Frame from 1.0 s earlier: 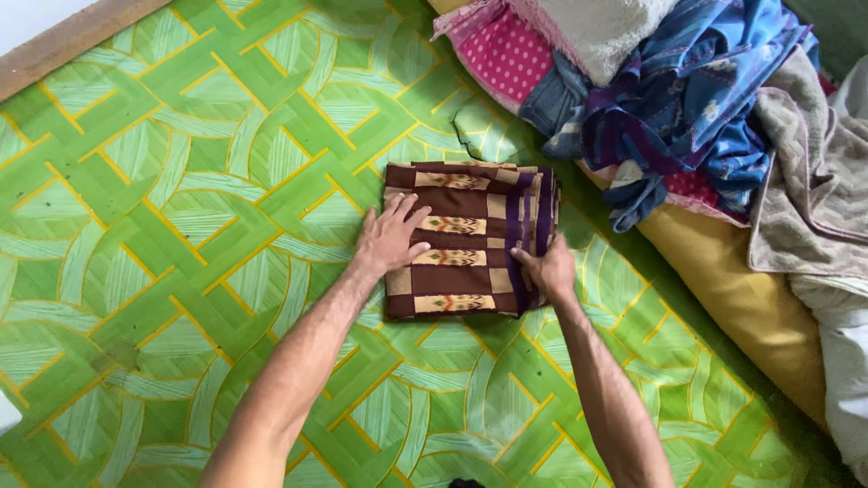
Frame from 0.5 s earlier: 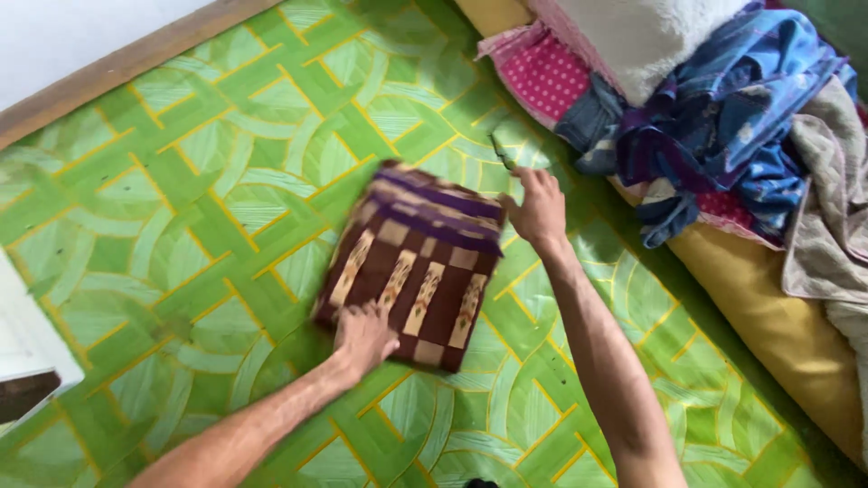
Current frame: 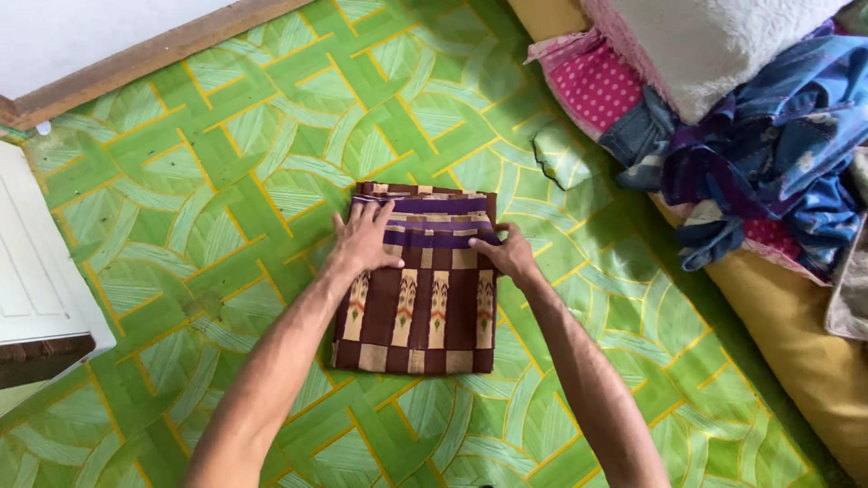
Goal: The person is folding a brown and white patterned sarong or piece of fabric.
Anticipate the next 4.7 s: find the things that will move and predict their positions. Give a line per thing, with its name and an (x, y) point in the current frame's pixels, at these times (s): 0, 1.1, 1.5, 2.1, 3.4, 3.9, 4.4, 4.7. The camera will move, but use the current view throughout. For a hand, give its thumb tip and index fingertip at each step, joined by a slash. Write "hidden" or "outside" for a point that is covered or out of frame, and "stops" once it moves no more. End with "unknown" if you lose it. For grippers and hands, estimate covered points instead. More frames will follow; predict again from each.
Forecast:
brown patterned sarong: (418, 281) (426, 264) (425, 254) (422, 261) (420, 269) (419, 262) stops
left hand: (401, 268)/(389, 199) (383, 208)/(372, 176) (401, 245)/(397, 213) (369, 353)/(372, 309) (349, 232)/(342, 230) (350, 224)/(345, 208) (424, 277)/(415, 233) (425, 262)/(406, 213)
right hand: (472, 241)/(497, 229) (485, 221)/(511, 203) (505, 191)/(515, 187) (469, 303)/(477, 274) (476, 225)/(487, 220) (479, 217)/(502, 210) (474, 226)/(489, 219) (476, 235)/(493, 238)

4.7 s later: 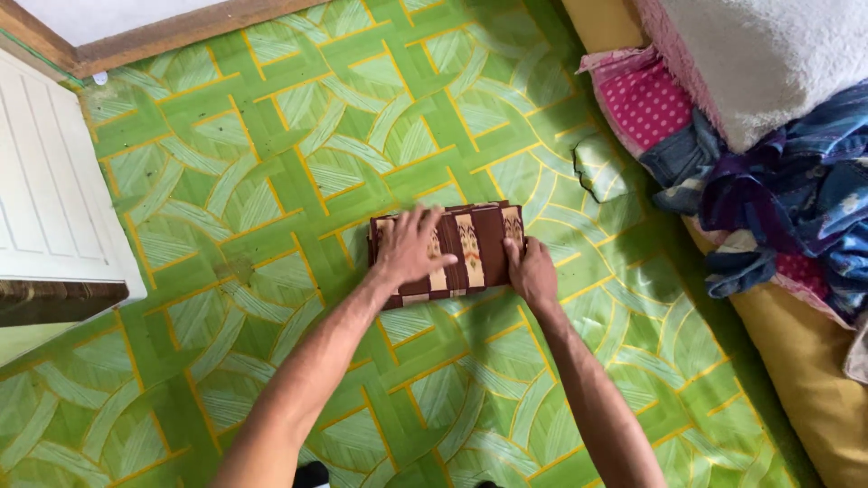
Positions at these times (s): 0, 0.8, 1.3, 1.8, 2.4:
brown patterned sarong: (449, 253) (456, 286) (420, 335) (422, 229) (430, 201)
left hand: (458, 260)/(443, 211) (477, 262)/(480, 253) (404, 319)/(389, 290) (391, 257)/(367, 213) (412, 268)/(386, 238)
right hand: (509, 240)/(525, 245) (497, 285)/(457, 287) (430, 323)/(417, 314) (441, 235)/(453, 197) (440, 253)/(472, 209)

